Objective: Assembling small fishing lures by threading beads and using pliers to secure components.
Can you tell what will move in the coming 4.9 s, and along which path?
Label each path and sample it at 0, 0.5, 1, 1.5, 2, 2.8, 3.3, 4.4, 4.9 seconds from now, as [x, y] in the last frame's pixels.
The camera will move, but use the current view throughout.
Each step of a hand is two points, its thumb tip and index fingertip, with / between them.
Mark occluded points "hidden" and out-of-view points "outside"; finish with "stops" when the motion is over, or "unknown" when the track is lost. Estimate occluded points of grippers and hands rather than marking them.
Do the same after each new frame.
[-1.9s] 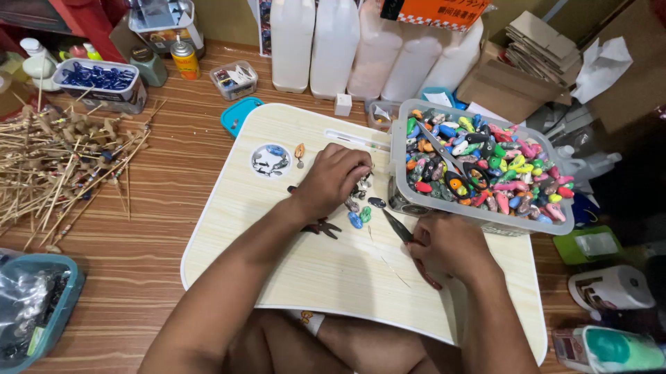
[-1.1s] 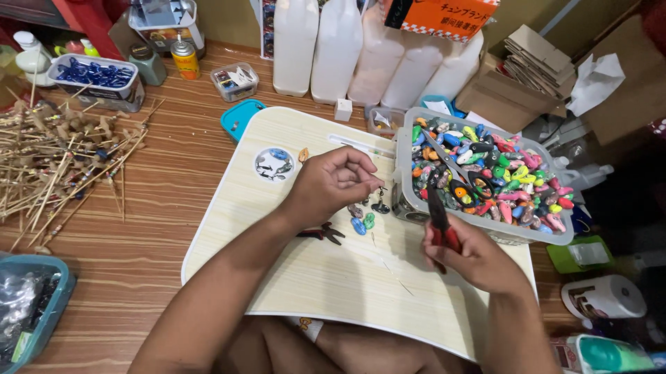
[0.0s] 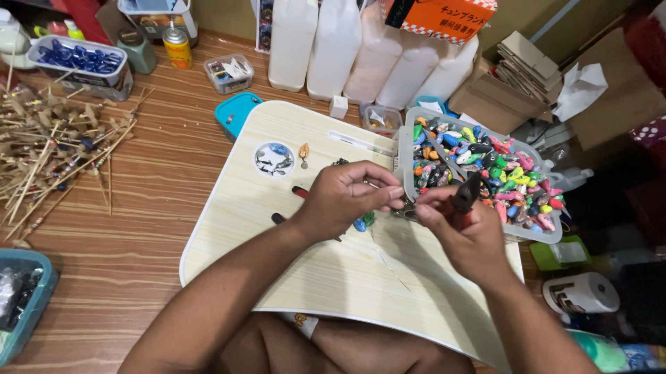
red-handled long-nose pliers: [463, 205] [443, 181] [447, 224] [441, 225] [442, 226] [442, 235] [457, 219] stops
left hand: [395, 195]/[397, 184] [398, 216]/[398, 209] [402, 221]/[415, 201] [399, 221]/[418, 201] [399, 219]/[421, 205] [401, 223]/[417, 210] [393, 219]/[401, 212] [394, 203]/[389, 203] [396, 209]/[389, 207]
right hand: [419, 212]/[419, 200] [421, 196]/[418, 204] [455, 241]/[444, 218] [453, 243]/[440, 221] [450, 242]/[434, 228] [437, 250]/[446, 260] [435, 232]/[434, 230] [464, 227]/[455, 205] [466, 221]/[456, 211]

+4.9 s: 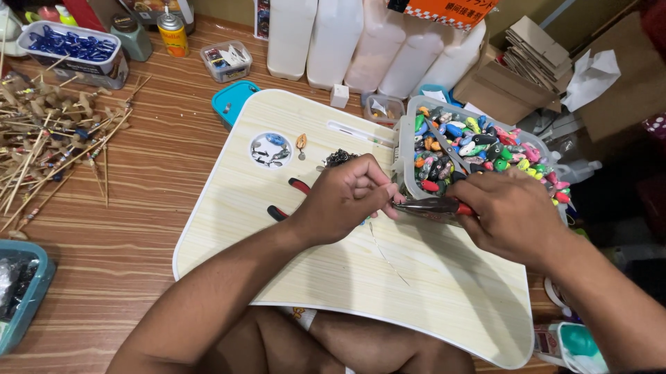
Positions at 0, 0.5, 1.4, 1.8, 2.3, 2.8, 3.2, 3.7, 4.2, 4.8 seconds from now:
red-handled long-nose pliers: [452, 207] [445, 194] [443, 218] [462, 186] [455, 205] [438, 227] [440, 223] [440, 210] [426, 243] [427, 215]
small fishing hook with swivel and spinner: [394, 202] [387, 208] [400, 198] [410, 194] [406, 196] [396, 196] [398, 194] [394, 193] [398, 219] [379, 246]
left hand: [390, 196]/[383, 194] [390, 195]/[385, 194] [393, 187]/[394, 187] [401, 192]/[397, 191] [397, 186]/[398, 186] [388, 181]/[393, 178] [388, 180]/[392, 177] [385, 181]/[393, 180] [388, 202]/[395, 202] [380, 243]/[378, 225]
right hand: [464, 210]/[454, 199] [459, 172]/[469, 172] [411, 202]/[411, 199] [427, 189]/[421, 192] [417, 199]/[416, 198] [406, 205]/[409, 203] [407, 203]/[410, 201] [414, 208]/[416, 204] [427, 262]/[430, 246] [427, 226]/[436, 207]

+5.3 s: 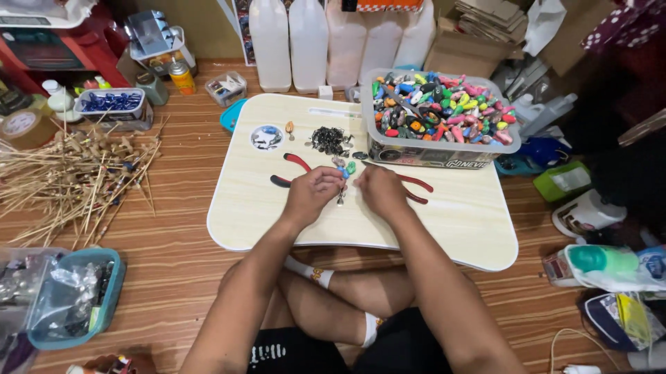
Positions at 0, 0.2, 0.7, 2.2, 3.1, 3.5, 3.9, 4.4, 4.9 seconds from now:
small fishing hook with swivel and spinner: [341, 195] [343, 198] [343, 197] hidden [353, 159] [356, 154] [352, 149] [356, 175] hidden
thin wire strand: [365, 178] [370, 171] [366, 179] hidden [368, 156] [368, 158] [365, 150] [390, 160] hidden
left hand: [343, 187]/[342, 173] [343, 187]/[342, 174] [343, 184]/[345, 173] [359, 164]/[363, 128] [353, 154]/[353, 154] [357, 158]/[359, 151] [347, 153]/[348, 149] [344, 170]/[343, 162] [347, 172]/[350, 154]
right hand: [361, 184]/[362, 187] [379, 170]/[376, 172] [402, 180]/[390, 181] [361, 166]/[359, 163] [363, 158]/[362, 153] [366, 159]/[366, 153] [378, 156]/[378, 152] [403, 168]/[411, 165] [402, 157]/[398, 156]

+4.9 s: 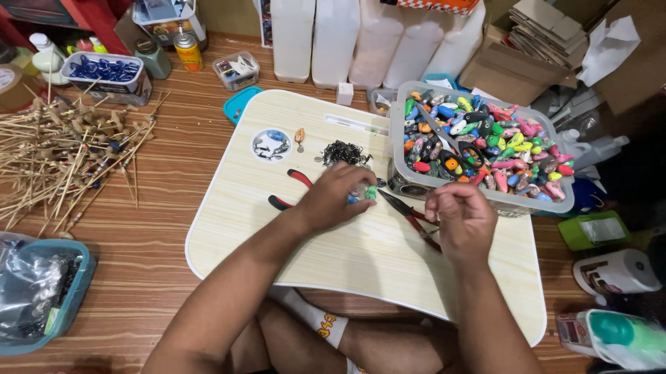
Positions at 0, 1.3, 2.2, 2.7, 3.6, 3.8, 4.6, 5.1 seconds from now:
small fishing hook with swivel and spinner: hidden hidden hidden [391, 232] [387, 226] [386, 225] [382, 220] [380, 217]
green lure body: [370, 193] [357, 163] [388, 176] [385, 179] [382, 182] [381, 183] [382, 187] [384, 189]
left hand: [371, 205]/[376, 184] [349, 158]/[362, 148] [379, 173]/[395, 164] [375, 181]/[389, 172] [375, 182]/[387, 174] [375, 183]/[388, 173] [376, 188]/[387, 180] [380, 193]/[389, 183]
right hand: [443, 195]/[438, 191] [385, 193]/[386, 184] [394, 193]/[399, 187] [396, 201]/[399, 193] [389, 198]/[392, 192] [390, 198]/[393, 192] [391, 198]/[392, 196] [388, 198]/[388, 196]

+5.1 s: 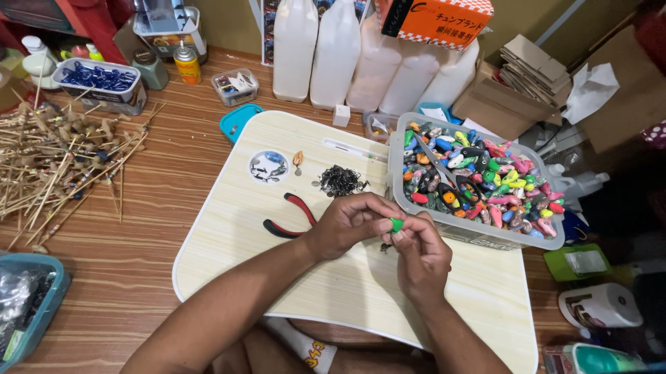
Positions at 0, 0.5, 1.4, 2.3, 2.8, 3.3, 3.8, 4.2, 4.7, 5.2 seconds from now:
small fishing hook with swivel and spinner: [385, 247] [380, 252] [383, 251] [379, 253] [379, 252] [377, 254] [365, 270] [366, 281] [383, 262] [379, 262]
thin wire strand: hidden hidden hidden hidden hidden hidden [376, 267] [379, 275] [383, 266] [387, 259]
green lure body: [395, 224] [393, 213] [393, 215] [394, 222] [390, 224] [390, 231] [387, 236] [391, 234] [380, 209] [380, 204]
left hand: [386, 224]/[395, 215] [395, 216]/[397, 200] [396, 223]/[399, 204] [386, 221]/[399, 209] [384, 221]/[397, 211] [386, 230]/[393, 221] [384, 232]/[387, 228] [390, 233]/[391, 229] [378, 201]/[381, 194] [374, 197]/[380, 191]
right hand: [394, 230]/[393, 227] [395, 228]/[394, 218] [397, 229]/[397, 223] [397, 232]/[396, 229] [395, 233]/[392, 231] [390, 236]/[387, 230] [389, 242]/[384, 230] [391, 238]/[386, 226] [386, 227]/[383, 217] [385, 228]/[382, 221]

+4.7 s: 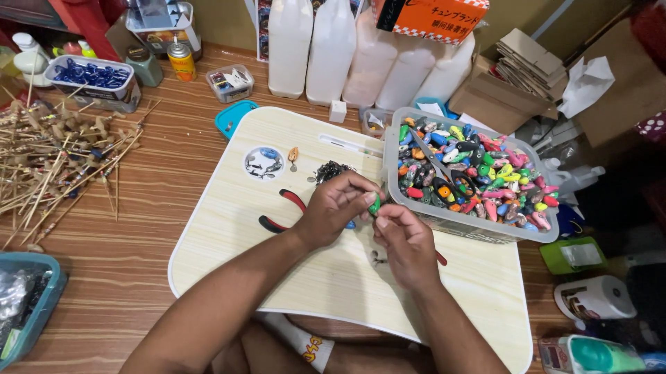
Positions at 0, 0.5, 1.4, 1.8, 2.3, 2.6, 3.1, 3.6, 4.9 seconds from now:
small fishing hook with swivel and spinner: [378, 258] [374, 258] [362, 244] [369, 244] [373, 255] [372, 252] [371, 252] hidden hidden
left hand: [371, 197]/[374, 190] [367, 193]/[373, 186] [371, 204]/[376, 203] [368, 192]/[383, 185] [390, 219]/[378, 195] [392, 220]/[377, 196] [391, 215]/[371, 191] [380, 215]/[365, 200] [382, 214]/[365, 194]
right hand: [380, 222]/[377, 213] [380, 223]/[376, 217] [373, 223]/[371, 218] [377, 218]/[377, 212] [374, 226]/[376, 216] [375, 222]/[374, 212] [372, 225]/[371, 217] [372, 221]/[371, 219] [414, 205]/[412, 190]

